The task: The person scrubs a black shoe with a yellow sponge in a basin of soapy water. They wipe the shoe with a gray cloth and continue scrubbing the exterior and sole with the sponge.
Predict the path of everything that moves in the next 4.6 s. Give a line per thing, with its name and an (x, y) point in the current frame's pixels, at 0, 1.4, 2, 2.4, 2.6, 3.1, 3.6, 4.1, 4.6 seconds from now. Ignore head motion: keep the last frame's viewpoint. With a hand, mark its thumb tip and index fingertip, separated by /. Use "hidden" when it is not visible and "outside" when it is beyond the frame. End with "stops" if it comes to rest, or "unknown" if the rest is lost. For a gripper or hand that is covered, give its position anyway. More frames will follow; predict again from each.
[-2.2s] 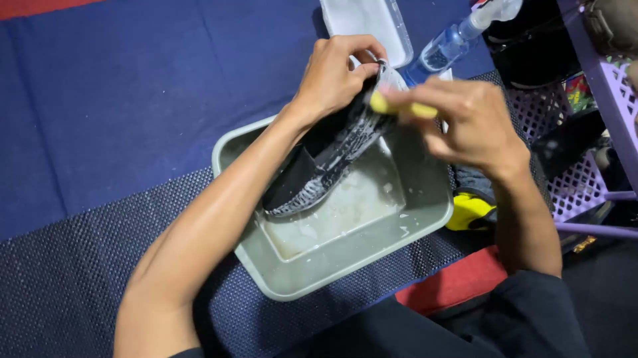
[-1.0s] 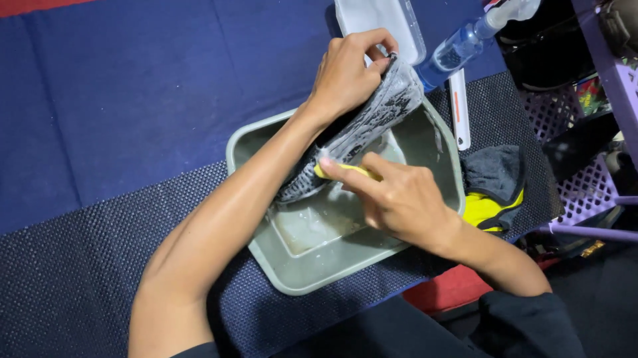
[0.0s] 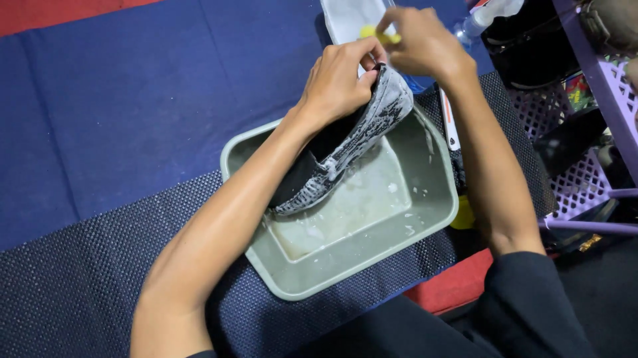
yellow scrub brush: (383, 36) hidden (421, 105) (427, 100) (415, 119) (422, 98) (410, 137) (389, 144) (398, 126)
left hand: (368, 72)/(380, 65) (370, 73)/(379, 67) (371, 75)/(380, 71) (367, 78)/(382, 72) (368, 78)/(382, 71) (373, 82)/(395, 73) (367, 78)/(390, 72) (368, 69)/(384, 64) (367, 69)/(384, 65)
right hand: (393, 50)/(380, 35) (412, 38)/(400, 33) (431, 106)/(413, 94) (436, 101)/(420, 84) (431, 120)/(408, 109) (435, 117)/(409, 101) (425, 133)/(406, 124) (404, 140)/(385, 132) (406, 140)/(397, 128)

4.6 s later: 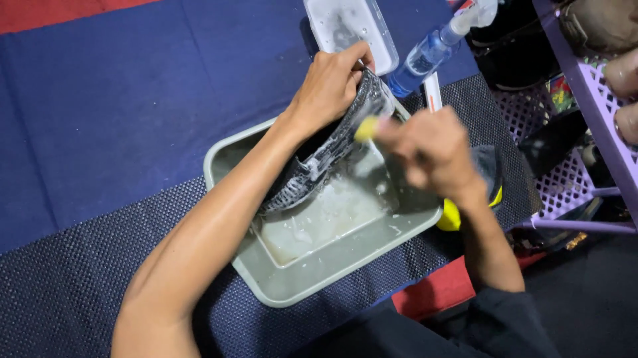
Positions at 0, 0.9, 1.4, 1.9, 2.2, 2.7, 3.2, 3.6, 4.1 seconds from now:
yellow scrub brush: (383, 130) (407, 127) (408, 125) (424, 108) (424, 104) (403, 121) (397, 99) (397, 96) (371, 133)
right hand: (391, 145)/(382, 133) (410, 132)/(402, 132) (411, 130)/(404, 127) (415, 117)/(411, 114) (418, 126)/(405, 124) (408, 120)/(395, 111) (412, 98)/(390, 83) (406, 105)/(389, 101) (389, 158)/(353, 137)

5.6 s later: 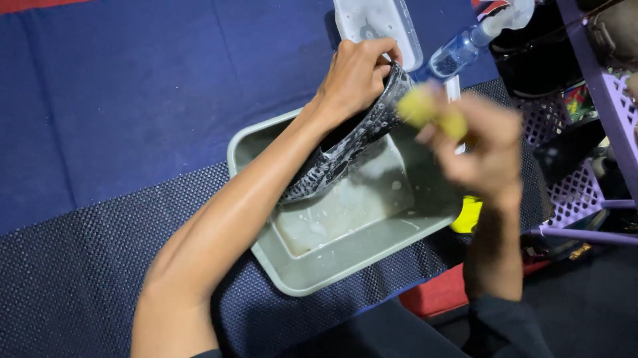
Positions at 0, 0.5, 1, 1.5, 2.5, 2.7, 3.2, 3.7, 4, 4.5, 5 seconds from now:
black loafer shoe: (349, 140) (352, 140) (350, 143) (353, 149) (372, 124) stops
yellow scrub brush: (434, 114) (382, 13) (430, 11) (489, 8) (412, 160) (387, 197) (381, 206) (376, 214) (380, 205) (396, 185) (394, 188)
left hand: (383, 66)/(397, 66) (381, 71)/(396, 67) (383, 73)/(392, 67) (369, 76)/(406, 68) (348, 49)/(399, 9) (343, 50)/(401, 2) (345, 45)/outside unknown
right hand: (430, 128)/(424, 100) (388, 45)/(378, 20) unknown

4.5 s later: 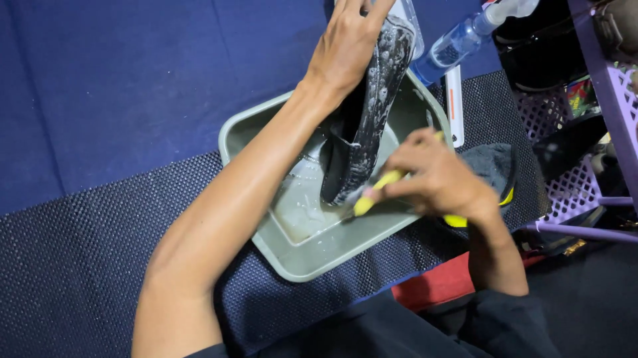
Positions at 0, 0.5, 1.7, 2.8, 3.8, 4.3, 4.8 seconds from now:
yellow scrub brush: (392, 177) (389, 180) (386, 183) (403, 153) (405, 126) (418, 107) (430, 74)
left hand: (347, 32)/outside (348, 30)/outside (350, 33)/outside (365, 24)/(380, 13) (366, 25)/(381, 14) (361, 24)/(380, 15) (356, 23)/(381, 14)
right hand: (398, 185)/(373, 189) (377, 193)/(368, 189) (396, 196)/(362, 193) (415, 149)/(396, 160) (425, 119)/(431, 130) (425, 98)/(418, 99) (434, 82)/(423, 68)

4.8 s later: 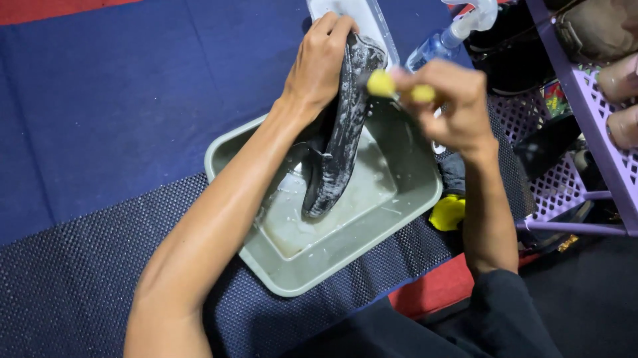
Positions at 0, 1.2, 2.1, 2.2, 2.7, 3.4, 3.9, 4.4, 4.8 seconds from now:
yellow scrub brush: (402, 88) (396, 57) (391, 100) (380, 136) (373, 155) (391, 109) (391, 92) (398, 38) (395, 93)
left hand: (331, 45)/(353, 35) (344, 50)/(364, 33) (328, 48)/(360, 34) (329, 46)/(360, 34) (342, 42)/(360, 33) (336, 41)/(358, 33) (338, 46)/(361, 36) (333, 51)/(363, 31) (336, 49)/(367, 39)
right hand: (407, 95)/(395, 83) (401, 58)/(396, 44) (398, 102)/(396, 110) (391, 126)/(376, 136) (386, 147)/(367, 159) (402, 98)/(393, 102) (400, 91)/(384, 71) (397, 52)/(382, 45) (397, 98)/(385, 81)

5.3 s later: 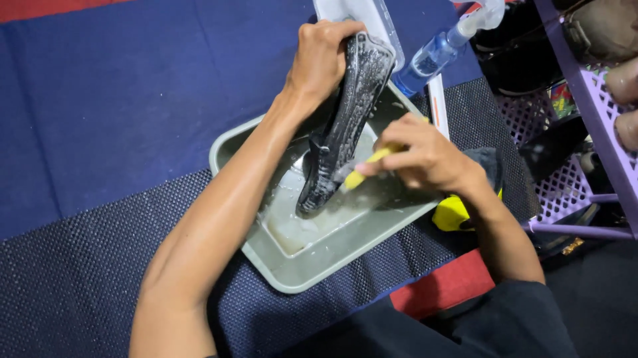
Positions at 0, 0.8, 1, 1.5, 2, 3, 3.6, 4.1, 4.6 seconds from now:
yellow scrub brush: (382, 154) (347, 202) (344, 203) (341, 205) (348, 189) (396, 124) (419, 80) (409, 64) (404, 56)
left hand: (335, 46)/(368, 33) (327, 41)/(365, 29) (328, 43)/(365, 29) (329, 45)/(366, 31) (329, 44)/(367, 30) (340, 38)/(367, 32) (341, 40)/(368, 31) (353, 46)/(374, 35) (352, 44)/(374, 31)
right hand: (383, 150)/(376, 160) (361, 205)/(322, 204) (339, 229)/(324, 193) (344, 210)/(324, 196) (358, 191)/(333, 180) (402, 118)/(391, 125) (418, 97)/(410, 92) (415, 71)/(405, 48) (412, 61)/(400, 38)

